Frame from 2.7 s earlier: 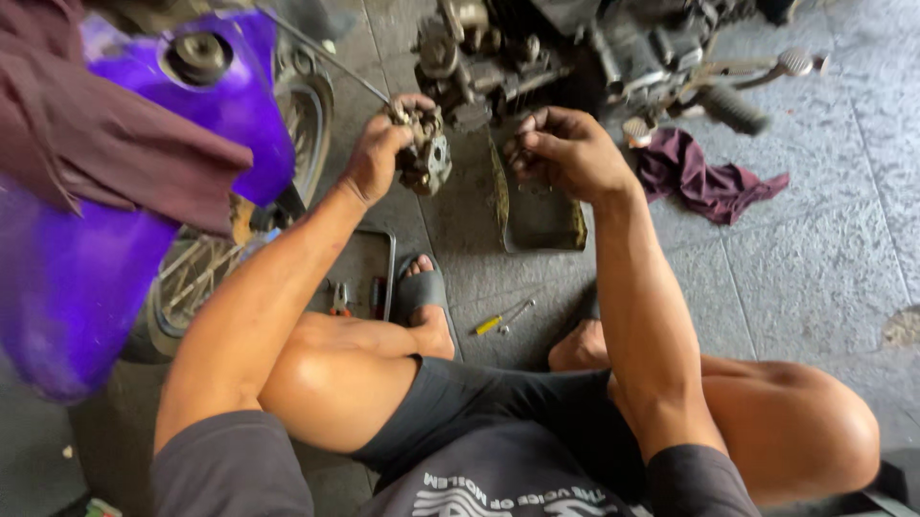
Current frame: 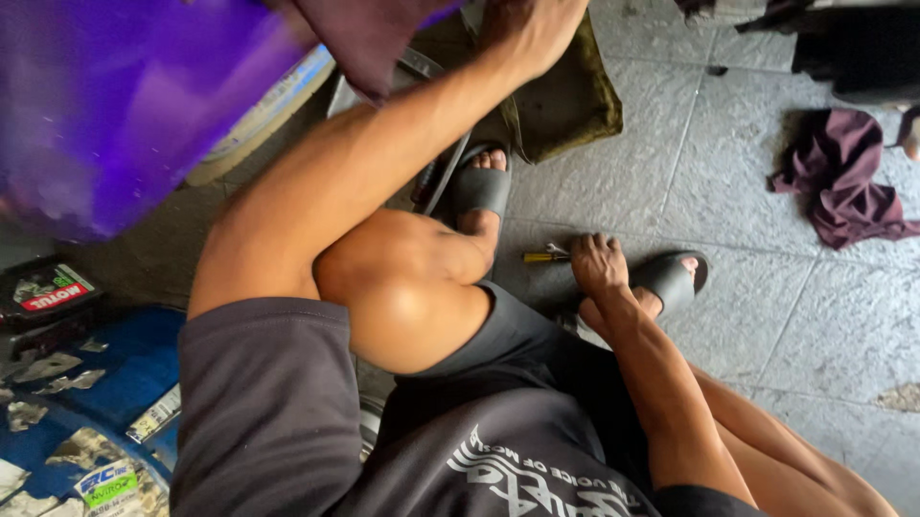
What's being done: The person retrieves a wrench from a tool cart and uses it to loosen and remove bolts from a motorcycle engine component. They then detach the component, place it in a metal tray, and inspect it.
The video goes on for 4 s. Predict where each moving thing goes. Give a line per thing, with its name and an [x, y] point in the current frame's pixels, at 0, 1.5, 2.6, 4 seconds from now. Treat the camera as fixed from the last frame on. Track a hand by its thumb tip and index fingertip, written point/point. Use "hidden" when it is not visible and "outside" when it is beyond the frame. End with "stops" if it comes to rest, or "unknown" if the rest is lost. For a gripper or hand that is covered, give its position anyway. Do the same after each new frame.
red and black screwdriver: hidden [372, 159] [879, 15] outside
small yellow screwdriver: [543, 257] [355, 122] stops
small silver wrench: [558, 250] hidden [349, 151] [349, 151]
right hand: [574, 248]/[574, 239] [405, 133]/[419, 121] outside outside

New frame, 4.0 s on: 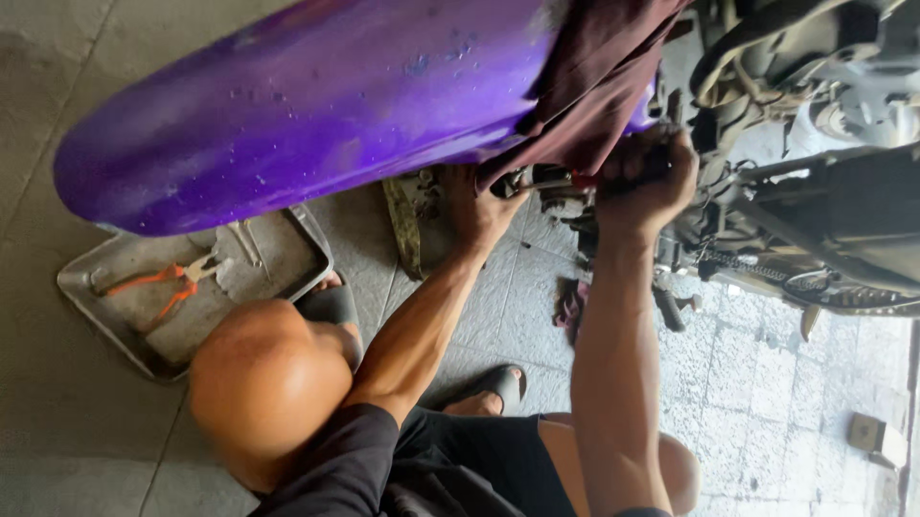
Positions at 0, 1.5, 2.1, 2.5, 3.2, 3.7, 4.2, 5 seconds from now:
red and black screwdriver: [618, 172] [606, 160] [619, 146] [621, 147] [631, 142] [624, 143] [620, 140] [607, 139]
left hand: [538, 182]/[508, 141] [546, 177]/[503, 131] [541, 174]/[498, 130] [541, 175]/[500, 132] [540, 176]/[498, 133] [539, 175]/[491, 133] [533, 174]/[484, 136] [522, 196]/[504, 139]
right hand: [688, 129]/[654, 143] [626, 139]/[654, 135] [630, 136]/[658, 131] [629, 136]/[655, 123] [624, 140]/[642, 95] [630, 138]/[652, 124] [612, 140]/[635, 94] [615, 141]/[640, 104]

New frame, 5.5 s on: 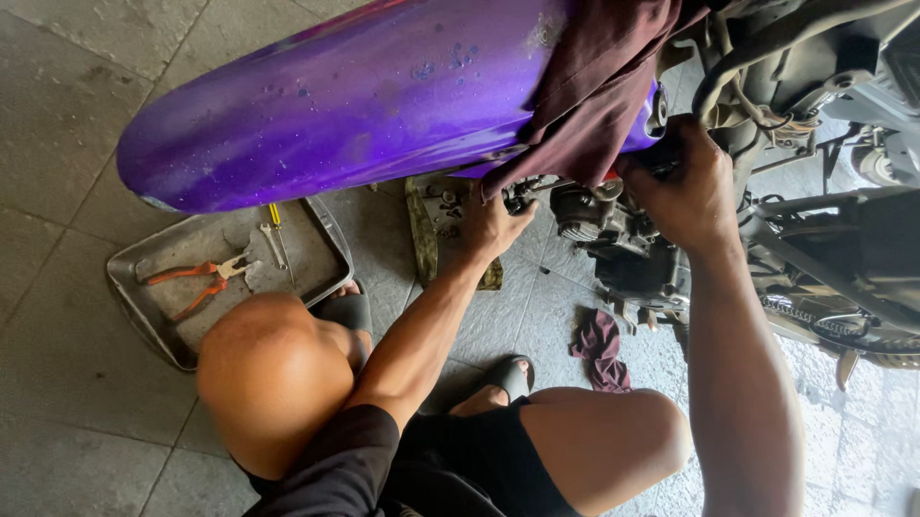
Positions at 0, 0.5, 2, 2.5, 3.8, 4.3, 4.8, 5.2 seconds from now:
red and black screwdriver: [621, 168] [623, 168] [628, 169] [630, 171] [591, 169] stops
left hand: [538, 204]/[506, 159] [545, 201]/[512, 159] [557, 205]/[512, 147] [549, 202]/[507, 161] stops
right hand: [626, 166]/[656, 141] [614, 159]/[648, 139] [638, 164]/[667, 149] [625, 161]/[656, 165] [603, 168]/[633, 138] [608, 166]/[632, 139] [609, 163]/[634, 135] [612, 159]/[642, 138]

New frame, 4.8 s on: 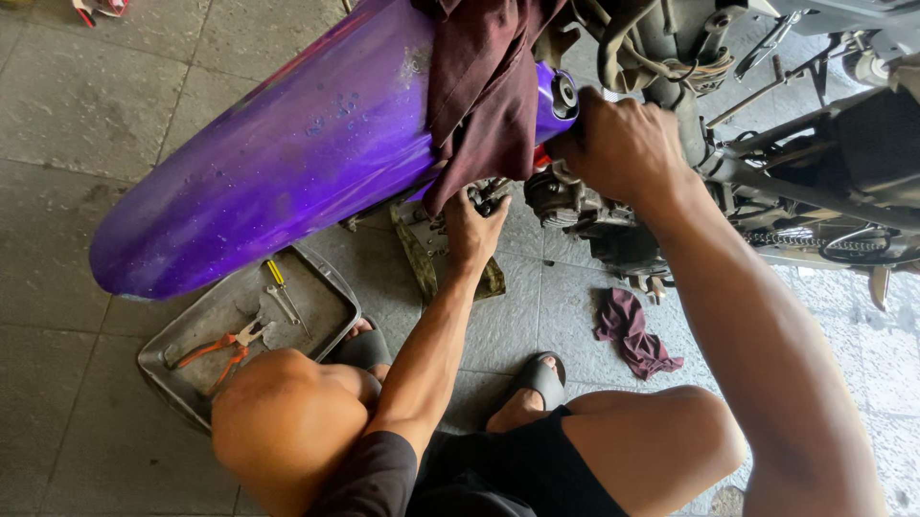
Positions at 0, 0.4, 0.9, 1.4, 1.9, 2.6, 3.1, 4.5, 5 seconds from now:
red and black screwdriver: [545, 155] [545, 154] [546, 152] [545, 153] [544, 154] [549, 150] [562, 154] [560, 151] [514, 228]
left hand: [513, 194]/[474, 171] [515, 193]/[471, 170] [513, 192]/[476, 175] [514, 191]/[472, 172] [513, 192]/[481, 183] [513, 192]/[477, 177] [510, 202]/[467, 168] [511, 209]/[480, 173] [507, 213]/[484, 189]
right hand: [554, 147]/[573, 114] [557, 142]/[581, 115] [553, 148]/[567, 98] [561, 144]/[568, 106] [551, 149]/[567, 115] [563, 152]/[573, 120] [572, 148]/[594, 120] [576, 133]/[597, 122] [561, 174]/[555, 161]

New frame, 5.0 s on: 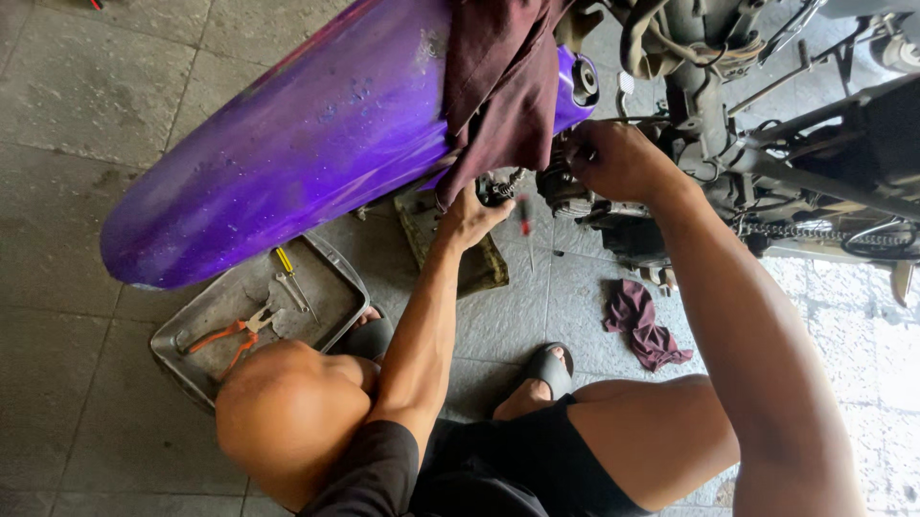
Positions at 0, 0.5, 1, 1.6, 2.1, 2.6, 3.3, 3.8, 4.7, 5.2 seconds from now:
metal carburetor: [494, 191] [473, 195] [453, 239] [453, 254] [433, 248] stops
left hand: [518, 203]/[495, 178] [500, 202]/[473, 171] [478, 222]/[455, 213] [472, 251]/[448, 243] [430, 224]/[421, 217] [406, 231]/[396, 215] [404, 233]/[397, 219] [456, 237]/[447, 229] [545, 174]/[540, 169] outside
right hand: [575, 163]/[569, 149] [572, 216]/[570, 202] [524, 221]/[525, 203] [618, 349]/[616, 340] [535, 311]/[531, 308] [546, 236]/[554, 234] [561, 202]/[558, 203] [552, 283]/[546, 288] [607, 253]/[594, 223] [558, 286]/[541, 267]

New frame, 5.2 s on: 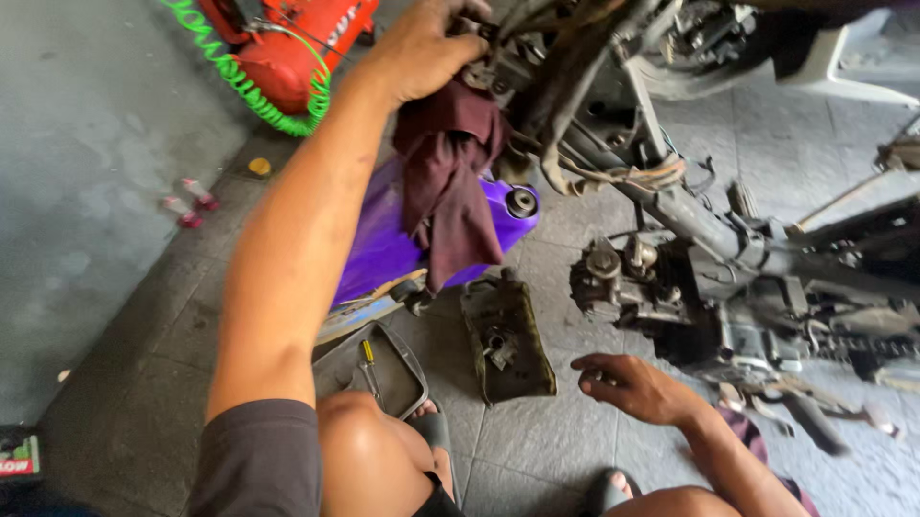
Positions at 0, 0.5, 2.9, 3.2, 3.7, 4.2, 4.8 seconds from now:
metal carburetor: [499, 350] [499, 350] [499, 350] [499, 350] [515, 370] [532, 391] [538, 396]
cut-open oil jug tray: [507, 340] [507, 340] [507, 340] [508, 351] [535, 385] stops
left hand: [480, 38]/[484, 15] [465, 53]/[477, 49] [407, 215]/[412, 204] [432, 312]/[439, 302] [519, 335]/[520, 337] [532, 342]/[531, 351] [522, 350]/[536, 363]
right hand: [586, 389]/[575, 371] [561, 275]/[563, 249] [495, 340]/[498, 339] [496, 404]/[501, 413] [521, 410]/[536, 367] [505, 391]/[550, 395] [633, 315]/[649, 320]

